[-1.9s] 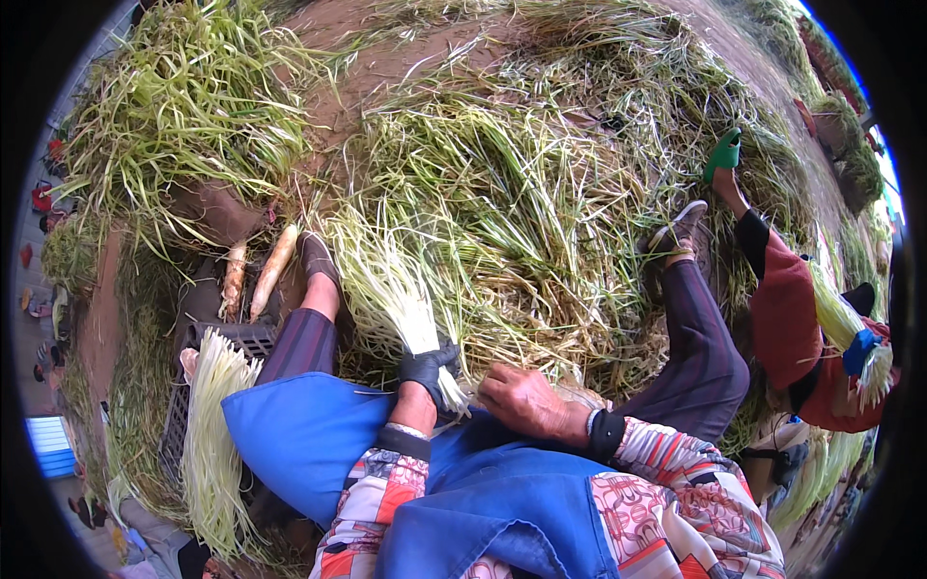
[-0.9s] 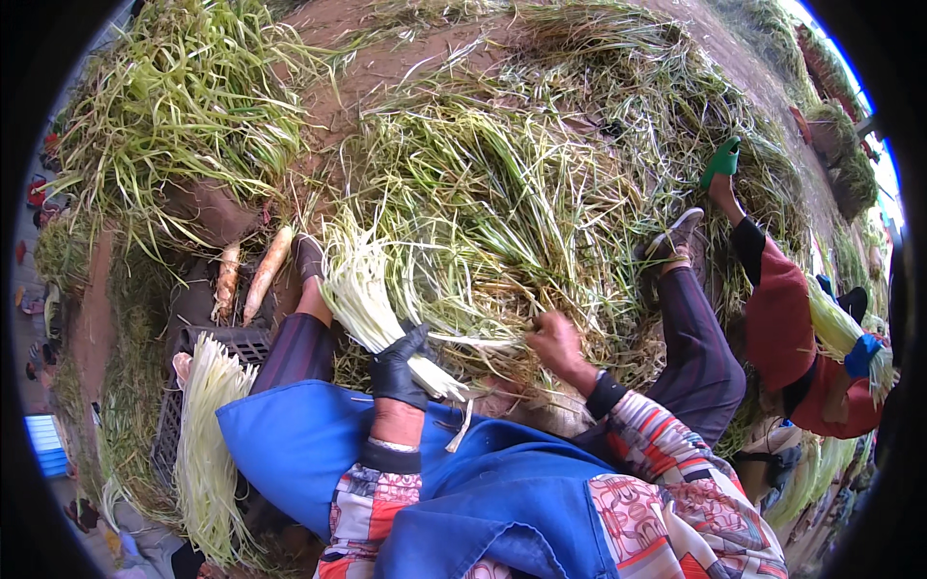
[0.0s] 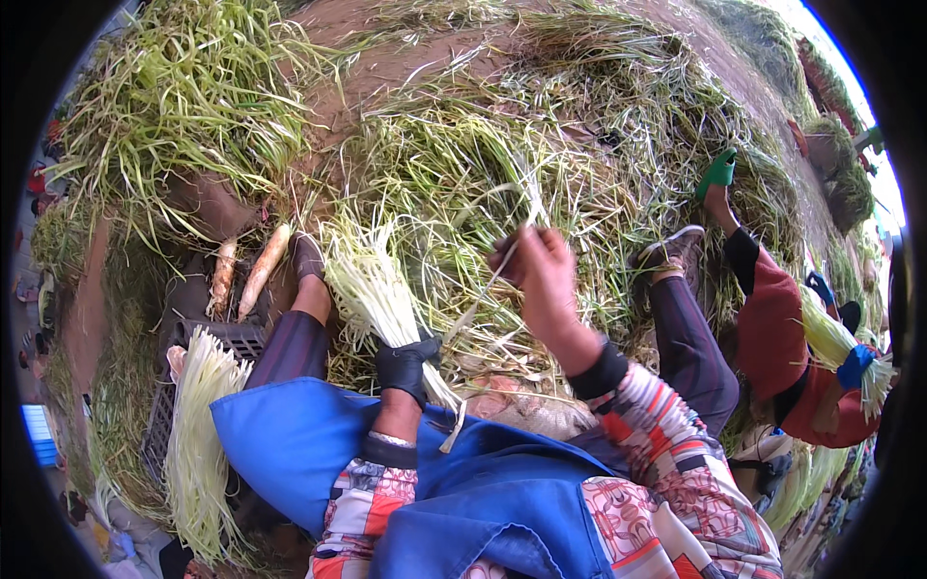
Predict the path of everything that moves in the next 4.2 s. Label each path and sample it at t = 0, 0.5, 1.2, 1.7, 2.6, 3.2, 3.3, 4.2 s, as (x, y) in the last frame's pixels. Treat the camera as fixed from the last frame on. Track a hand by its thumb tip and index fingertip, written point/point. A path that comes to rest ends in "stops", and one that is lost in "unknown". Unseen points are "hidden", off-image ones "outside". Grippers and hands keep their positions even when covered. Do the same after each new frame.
left hand: (436, 340)/(421, 330) (447, 351)/(437, 338) (433, 344)/(434, 327) (458, 346)/(451, 337) (441, 327)/(435, 317) (448, 339)/(434, 327) (446, 347)/(434, 337) (433, 318)/(442, 308)
right hand: (524, 226)/(513, 235) (605, 134)/(594, 154) (540, 273)/(541, 270) (483, 371)/(491, 367) (624, 314)/(626, 306) (518, 252)/(512, 257) (580, 209)/(569, 218) (470, 333)/(477, 351)

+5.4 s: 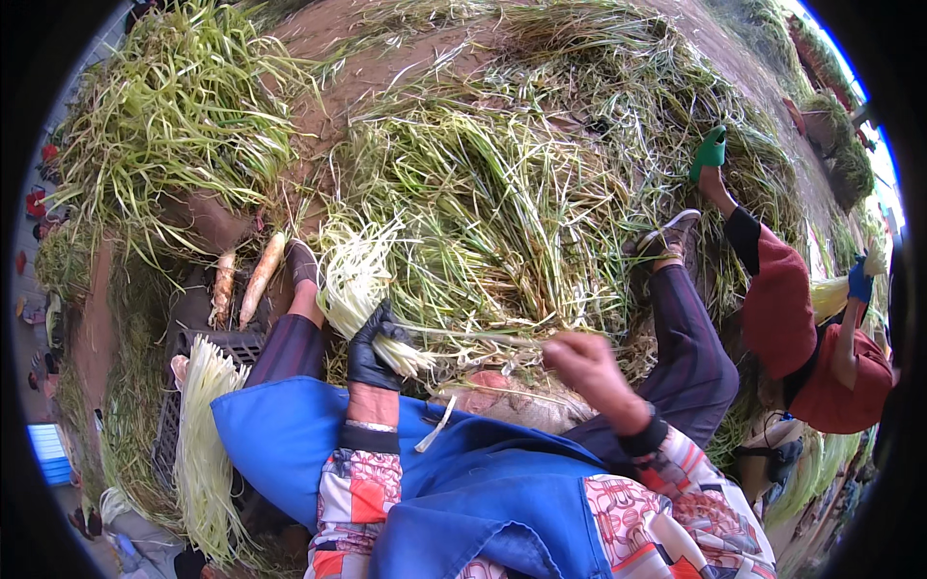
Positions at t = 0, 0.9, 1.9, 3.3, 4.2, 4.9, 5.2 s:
single chive stalk: hidden hidden hidden (448, 310) (421, 317) (505, 279) (560, 227)
left hand: (381, 316)/(388, 299) (436, 332)/(441, 322) (410, 343)/(415, 321) (448, 341)/(450, 333) (415, 322)/(420, 313) (433, 341)/(434, 339) (429, 358)/(423, 353)
right hand: (553, 345)/(550, 362) (449, 351)/(460, 357) (527, 301)/(522, 301) (465, 322)/(464, 325) (593, 305)/(598, 294) (515, 222)/(511, 224) (621, 127)/(600, 132)

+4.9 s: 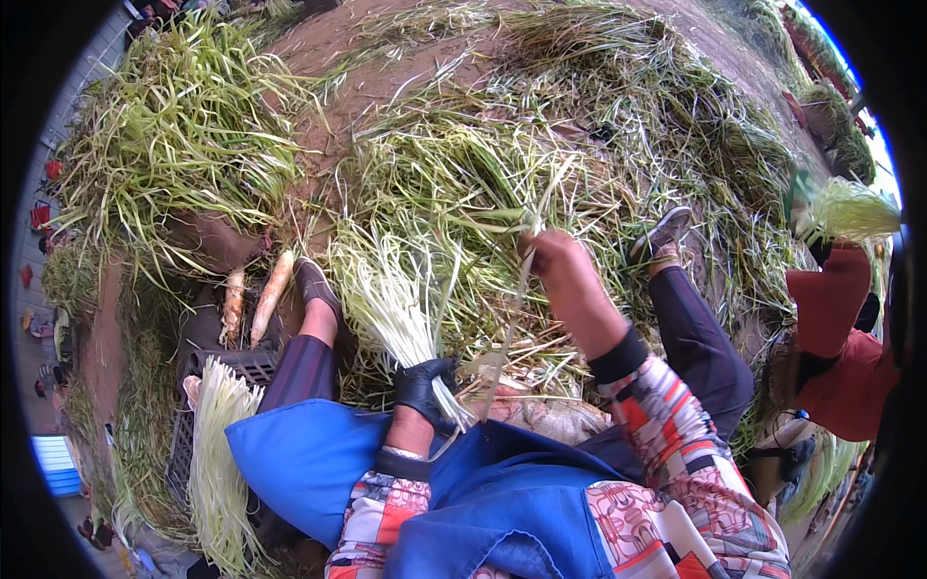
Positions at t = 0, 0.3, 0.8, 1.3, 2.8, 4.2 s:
single chive stalk: (519, 297) (573, 246) (493, 305) (495, 318) hidden hidden
left hand: (448, 358)/(448, 356) (443, 374)/(437, 370) (453, 394)/(454, 384) (473, 407)/(481, 404) (423, 367)/(428, 353) (447, 350)/(447, 348)
right hand: (527, 239)/(522, 241) (632, 142)/(611, 148) (491, 295)/(485, 306) (500, 293)/(496, 304) (558, 291)/(557, 288) (553, 317)/(549, 326)

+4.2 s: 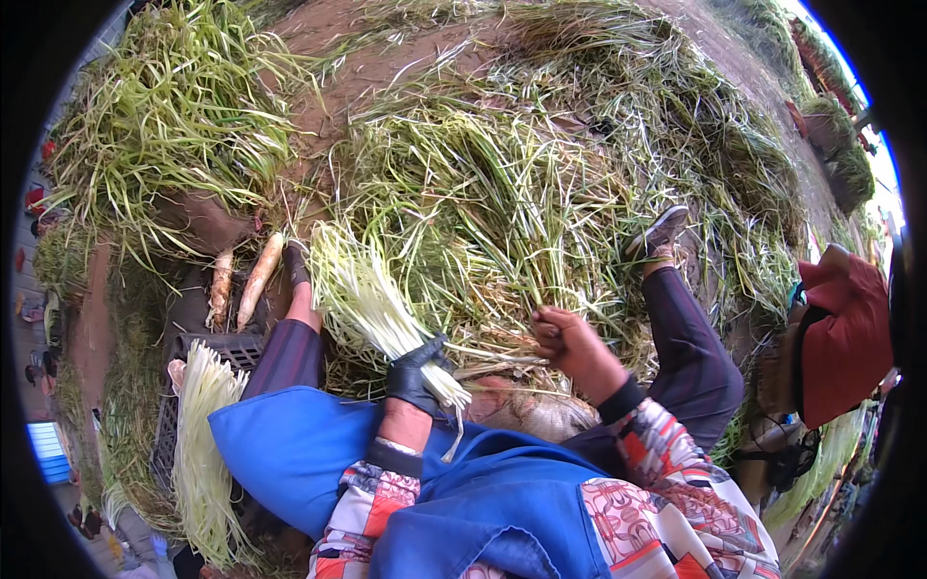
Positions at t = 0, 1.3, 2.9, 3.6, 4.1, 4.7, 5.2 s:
left hand: (436, 339)/(436, 336) (441, 358)/(434, 350) (430, 339)/(432, 325) (427, 341)/(436, 331) (426, 348)/(436, 336) (413, 334)/(416, 318) (442, 350)/(452, 338)
right hand: (545, 309)/(541, 318) (577, 200)/(570, 204) (481, 303)/(487, 306) (496, 306)/(493, 312) (427, 291)/(435, 300) (520, 424)/(514, 439) (471, 375)/(482, 382)

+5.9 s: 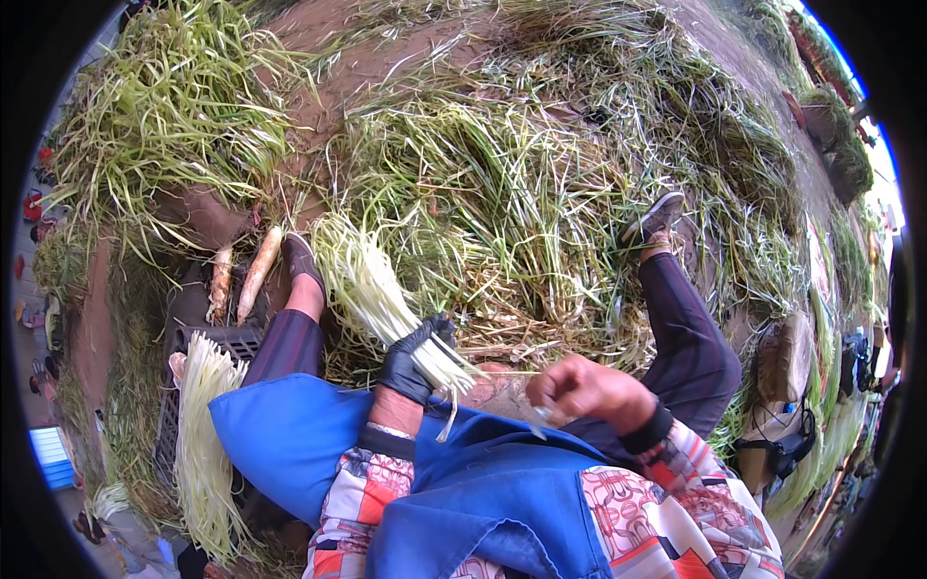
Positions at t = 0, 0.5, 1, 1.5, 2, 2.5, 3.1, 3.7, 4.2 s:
single chive stalk: hidden hidden hidden (584, 208) (445, 323) (444, 315) (427, 321) (482, 276) hidden
left hand: (425, 325)/(435, 316) (449, 318)/(463, 316) (440, 326)/(442, 314) (435, 317)/(447, 303) (450, 328)/(444, 322) (453, 334)/(445, 327) (413, 311)/(411, 312) (421, 327)/(420, 313) (360, 327)/(367, 322)
right hand: (549, 417)/(552, 413) (475, 316)/(466, 316) (524, 272)/(524, 266) (613, 220)/(594, 222) (487, 391)/(491, 377) (455, 309)/(456, 320) (626, 370)/(624, 369) (509, 228)/(507, 229) (667, 164)/(664, 165)

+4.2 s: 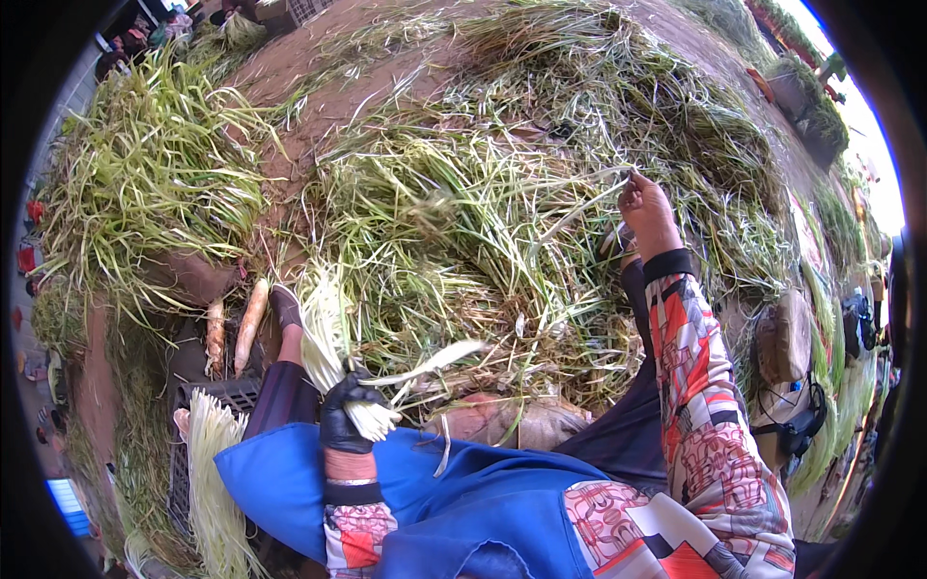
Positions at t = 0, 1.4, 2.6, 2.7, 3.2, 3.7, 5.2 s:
single chive stalk: hidden (502, 274) (432, 323) (434, 326) (420, 324) (402, 327) hidden
left hand: (347, 375)/(353, 369) (367, 378)/(379, 373) (443, 364)/(435, 358) (446, 371)/(437, 364) (438, 368)/(429, 360) (414, 355)/(407, 347) (451, 386)/(462, 381)
right hand: (633, 171)/(630, 173) (525, 303)/(526, 299) (476, 404)/(480, 395) (467, 419)/(471, 407) (463, 361)/(463, 367) (617, 294)/(613, 275) (450, 288)/(457, 291)

